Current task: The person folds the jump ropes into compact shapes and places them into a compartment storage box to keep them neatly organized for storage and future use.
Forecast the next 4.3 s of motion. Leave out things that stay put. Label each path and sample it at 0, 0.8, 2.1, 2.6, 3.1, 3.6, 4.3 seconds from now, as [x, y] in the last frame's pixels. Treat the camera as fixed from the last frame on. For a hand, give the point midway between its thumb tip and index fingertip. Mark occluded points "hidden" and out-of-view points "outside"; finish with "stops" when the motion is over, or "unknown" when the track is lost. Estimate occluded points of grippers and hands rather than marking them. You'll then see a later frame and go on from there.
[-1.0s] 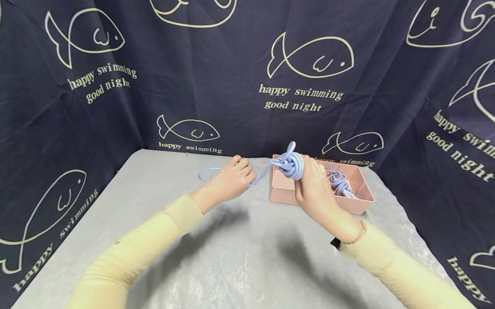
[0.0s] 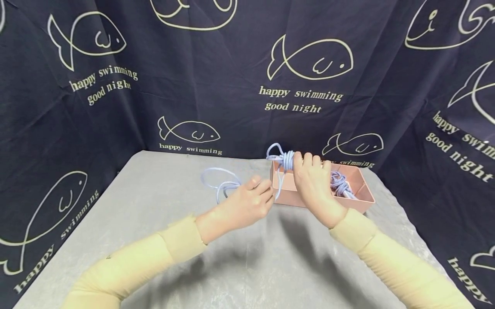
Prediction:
light blue jump rope: [289, 160] [266, 204] [276, 203] [285, 188] [292, 163] [290, 161] [278, 197]
left hand: [274, 193] [264, 162] [257, 176] [256, 184] [271, 208] [278, 211] [269, 175]
right hand: [304, 159] [282, 195] [286, 190] [292, 183] [304, 167] [310, 164] [295, 188]

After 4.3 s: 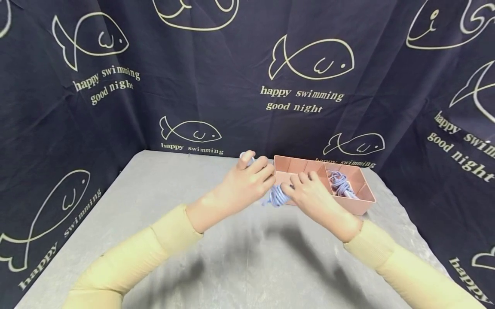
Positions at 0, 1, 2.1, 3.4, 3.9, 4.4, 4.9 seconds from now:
light blue jump rope: [279, 196] [278, 222] [278, 233] [305, 169] [308, 153] [289, 172] [269, 214]
left hand: [270, 174] [266, 166] [252, 150] [253, 183] [268, 206] [290, 217] [282, 177]
right hand: [296, 187] [288, 206] [285, 216] [307, 171] [322, 162] [306, 172] [283, 201]

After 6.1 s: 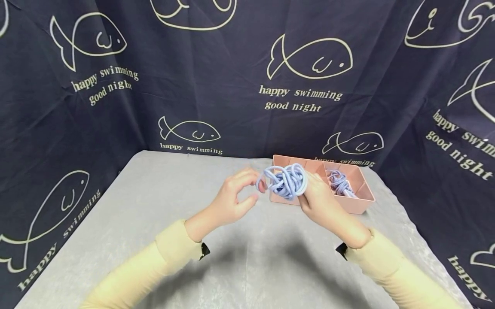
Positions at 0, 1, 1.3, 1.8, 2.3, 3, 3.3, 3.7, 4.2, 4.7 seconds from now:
light blue jump rope: [290, 182] [287, 190] [270, 209] [275, 203] [279, 198] [278, 196] [278, 197] [278, 197] [295, 177] [280, 193]
left hand: [264, 192] [286, 200] [276, 190] [269, 189] [265, 183] [261, 181] [259, 183] [262, 189] [262, 209] [284, 219]
right hand: [294, 180] [296, 195] [285, 203] [284, 205] [286, 202] [287, 202] [286, 203] [286, 204] [299, 190] [295, 200]

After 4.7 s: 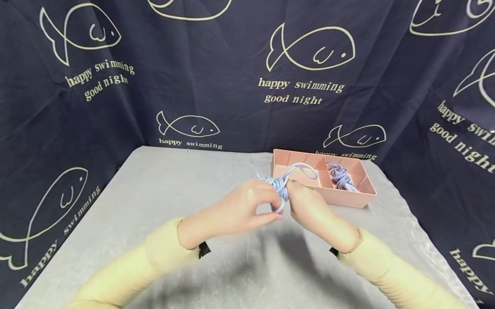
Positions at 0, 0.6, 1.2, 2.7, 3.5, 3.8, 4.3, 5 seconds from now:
light blue jump rope: [280, 189] [270, 199] [272, 199] [279, 198] [277, 207] [277, 202] [280, 197] [296, 165]
left hand: [283, 216] [270, 181] [267, 184] [261, 193] [253, 203] [240, 203] [248, 190] [235, 163]
right hand: [295, 196] [289, 196] [283, 198] [286, 199] [288, 208] [291, 205] [297, 200] [311, 169]

